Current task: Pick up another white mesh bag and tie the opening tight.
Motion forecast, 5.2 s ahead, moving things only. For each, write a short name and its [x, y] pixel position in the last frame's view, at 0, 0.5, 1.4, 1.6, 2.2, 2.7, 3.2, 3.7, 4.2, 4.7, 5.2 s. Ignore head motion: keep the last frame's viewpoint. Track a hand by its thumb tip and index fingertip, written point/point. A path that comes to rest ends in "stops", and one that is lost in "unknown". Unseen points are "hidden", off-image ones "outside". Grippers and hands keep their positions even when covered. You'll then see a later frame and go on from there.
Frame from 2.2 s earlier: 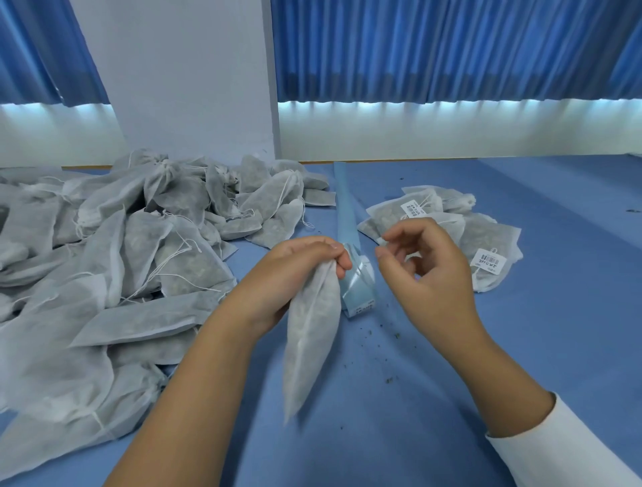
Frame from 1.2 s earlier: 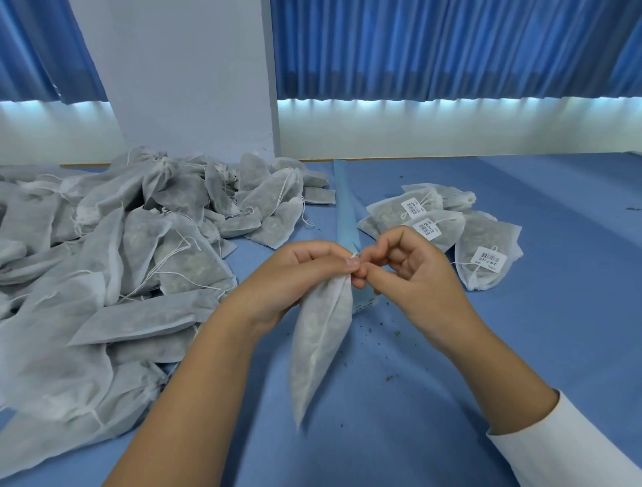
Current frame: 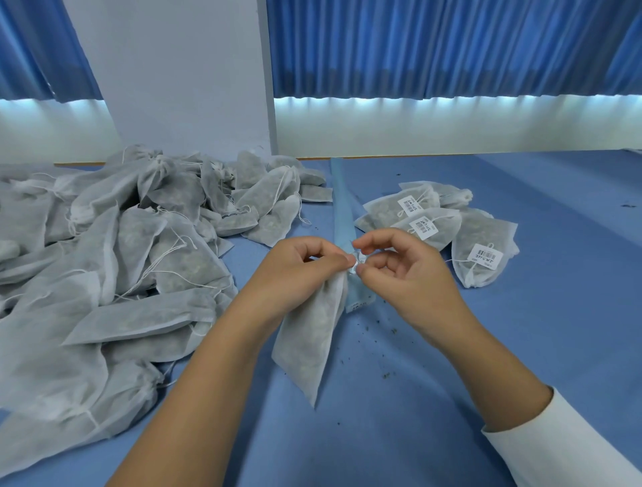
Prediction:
white mesh drawstring bag: [310, 333] [306, 336] [304, 336] [305, 337] [313, 332] [334, 344] [323, 340] [315, 357] [330, 367] [324, 338] [322, 272]
left hand: [356, 255]/[350, 267] [354, 258]/[347, 272] [348, 263]/[357, 276] [348, 259]/[354, 271] [351, 251]/[355, 261] [353, 254]/[361, 262] [345, 242]/[361, 269] [364, 254]/[369, 270] [373, 255]/[378, 271] [313, 224]/[336, 241] [294, 232]/[295, 216]
right hand: [357, 268]/[354, 249] [356, 266]/[354, 255] [352, 274]/[363, 262] [351, 273]/[353, 268] [351, 262]/[350, 259] [359, 253]/[356, 252] [369, 242]/[365, 246] [386, 232]/[386, 234] [396, 226]/[396, 227] [388, 225]/[390, 227] [340, 268]/[336, 269]

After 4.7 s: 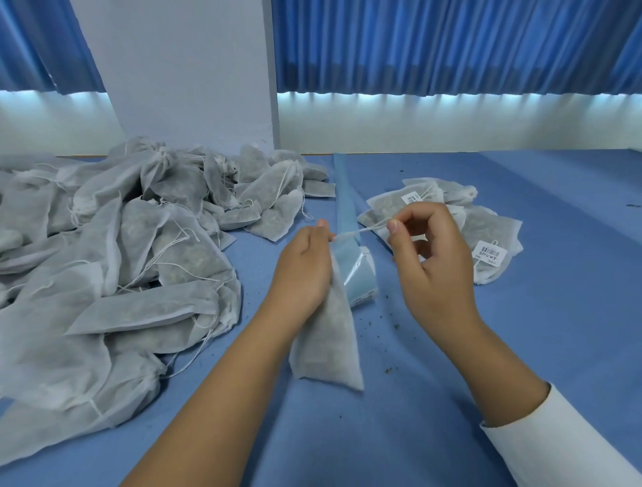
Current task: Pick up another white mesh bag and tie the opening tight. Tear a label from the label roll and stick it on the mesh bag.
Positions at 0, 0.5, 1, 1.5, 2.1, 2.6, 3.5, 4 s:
white mesh drawstring bag: [327, 331] [325, 266] [333, 250] [326, 240] [281, 223] [333, 259] [320, 254] [329, 262]
light blue label roll: [359, 277] [359, 277] [359, 277] [359, 277] [352, 275] [353, 292] [351, 283] [361, 292]
white barcode label: hidden hidden hidden hidden [355, 280] [357, 277] [359, 273] [374, 265]
left hand: [317, 218]/[339, 235] [297, 226]/[299, 210] [303, 207]/[307, 187] [326, 220]/[326, 229] [267, 201]/[273, 209] [324, 226]/[337, 235] [309, 225]/[325, 232] [322, 229]/[333, 242]
right hand: [393, 220]/[395, 221] [344, 262]/[340, 263] [348, 256]/[347, 257] [362, 246]/[356, 242] [358, 265]/[359, 242] [360, 264]/[356, 263] [368, 265]/[363, 262] [384, 256]/[381, 261]

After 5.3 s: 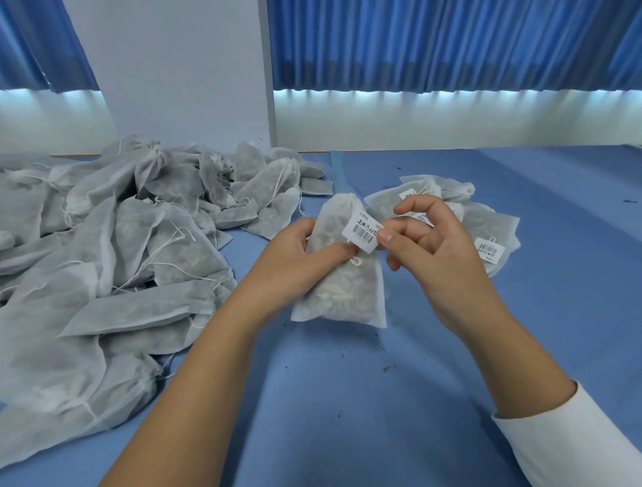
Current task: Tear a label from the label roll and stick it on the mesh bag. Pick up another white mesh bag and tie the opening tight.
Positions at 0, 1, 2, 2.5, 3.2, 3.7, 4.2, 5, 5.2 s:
white mesh drawstring bag: [342, 273] [345, 277] [350, 260] [339, 238] [455, 182] stops
white mesh drawstring bag: [185, 249] [185, 249] [185, 249] [185, 249] [171, 249] [122, 225] [125, 236] [202, 245] [240, 221]
white barcode label: [362, 231] [359, 250] [356, 239] [342, 215] hidden hidden hidden hidden hidden
left hand: [361, 248]/[347, 233] [372, 263]/[355, 242] [347, 217]/[350, 235] [331, 217]/[333, 222] [257, 252]/[240, 239] [221, 249]/[195, 246] [222, 269]/[213, 272] [248, 251]/[236, 247] [228, 210]/[232, 232]
right hand: [378, 229]/[394, 212] [359, 253]/[382, 233] [364, 242]/[359, 245] [365, 245]/[394, 248] [389, 233]/[383, 212] [377, 243]/[369, 223] [374, 244]/[364, 225] [365, 245]/[352, 231] [369, 242]/[357, 226]

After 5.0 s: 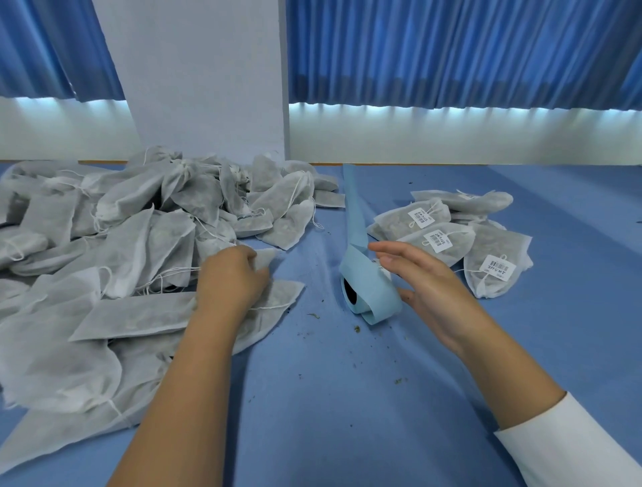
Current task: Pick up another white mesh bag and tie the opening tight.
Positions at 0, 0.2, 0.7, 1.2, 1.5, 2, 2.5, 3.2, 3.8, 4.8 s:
white mesh drawstring bag: [223, 253] [262, 231] [319, 223] [323, 227] [317, 259] hidden hidden [342, 338] [326, 354] [327, 327]
left hand: [264, 260]/[253, 255] [249, 221]/[252, 242] [289, 209]/[304, 213] [282, 221]/[289, 217] [270, 244]/[278, 248] [359, 264]/[372, 274] [350, 273]/[353, 288] [361, 260]/[375, 265] [359, 289]/[358, 298] [363, 257]/[368, 263]
right hand: [379, 259]/[367, 245] [384, 256]/[373, 240] [350, 281]/[366, 224] [380, 256]/[361, 250] [374, 267]/[364, 283] [369, 266]/[358, 275] [372, 268]/[369, 274] [375, 266]/[365, 269] [371, 270]/[368, 270] [383, 260]/[382, 255]

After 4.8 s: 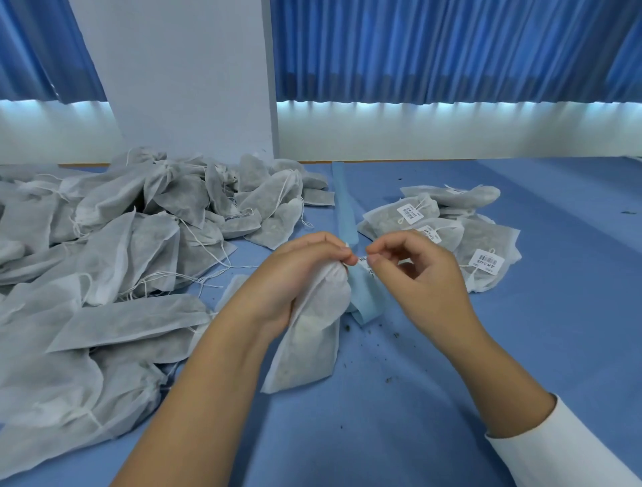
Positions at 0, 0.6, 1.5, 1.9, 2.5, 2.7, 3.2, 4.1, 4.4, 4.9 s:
white mesh drawstring bag: [310, 329] [308, 336] [306, 334] [309, 335] [315, 333] [316, 328] [319, 324] [337, 333] [330, 343] [338, 364]
left hand: [349, 255]/[354, 262] [355, 260]/[359, 272] [352, 258]/[351, 269] [354, 260]/[359, 268] [354, 254]/[359, 265] [354, 252]/[361, 260] [359, 248]/[366, 251] [357, 262]/[360, 259] [354, 255]/[363, 260] [366, 247]/[369, 256]
right hand: [370, 258]/[368, 254] [359, 264]/[367, 254] [358, 264]/[360, 256] [354, 269]/[355, 255] [356, 266]/[362, 259] [357, 262]/[359, 257] [367, 249]/[362, 253] [364, 258]/[360, 260] [371, 249]/[372, 251] [381, 238]/[384, 243]

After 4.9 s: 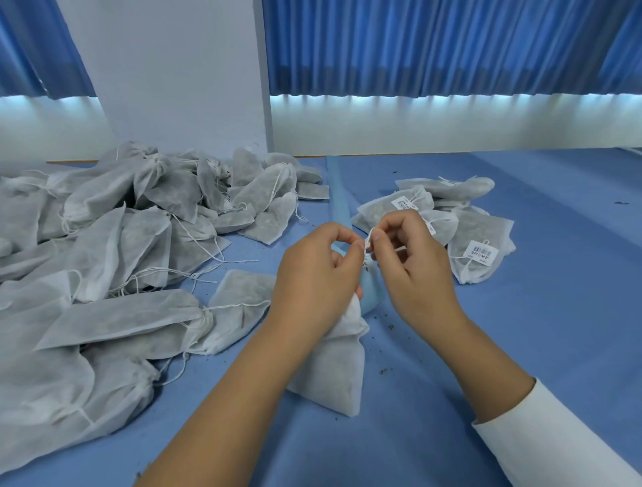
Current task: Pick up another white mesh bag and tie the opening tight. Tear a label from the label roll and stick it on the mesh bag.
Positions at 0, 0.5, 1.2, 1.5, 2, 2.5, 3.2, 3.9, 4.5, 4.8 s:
white mesh drawstring bag: [332, 356] [342, 355] [330, 334] [334, 291] [330, 264] [336, 269] [328, 278] [329, 295] [324, 304] [305, 310]
left hand: [360, 239]/[363, 248] [366, 233]/[371, 245] [345, 255]/[357, 239] [317, 246]/[324, 224] [307, 227]/[309, 209] [317, 224]/[326, 217] [318, 218]/[324, 222] [341, 224]/[344, 232] [342, 235]/[339, 246] [318, 242]/[333, 253]
right hand: [374, 230]/[378, 235] [383, 221]/[383, 225] [395, 217]/[397, 222] [365, 240]/[364, 242] [345, 257]/[344, 258] [348, 253]/[348, 258] [354, 250]/[360, 248] [348, 248]/[350, 229] [355, 243]/[355, 239] [386, 223]/[385, 219]

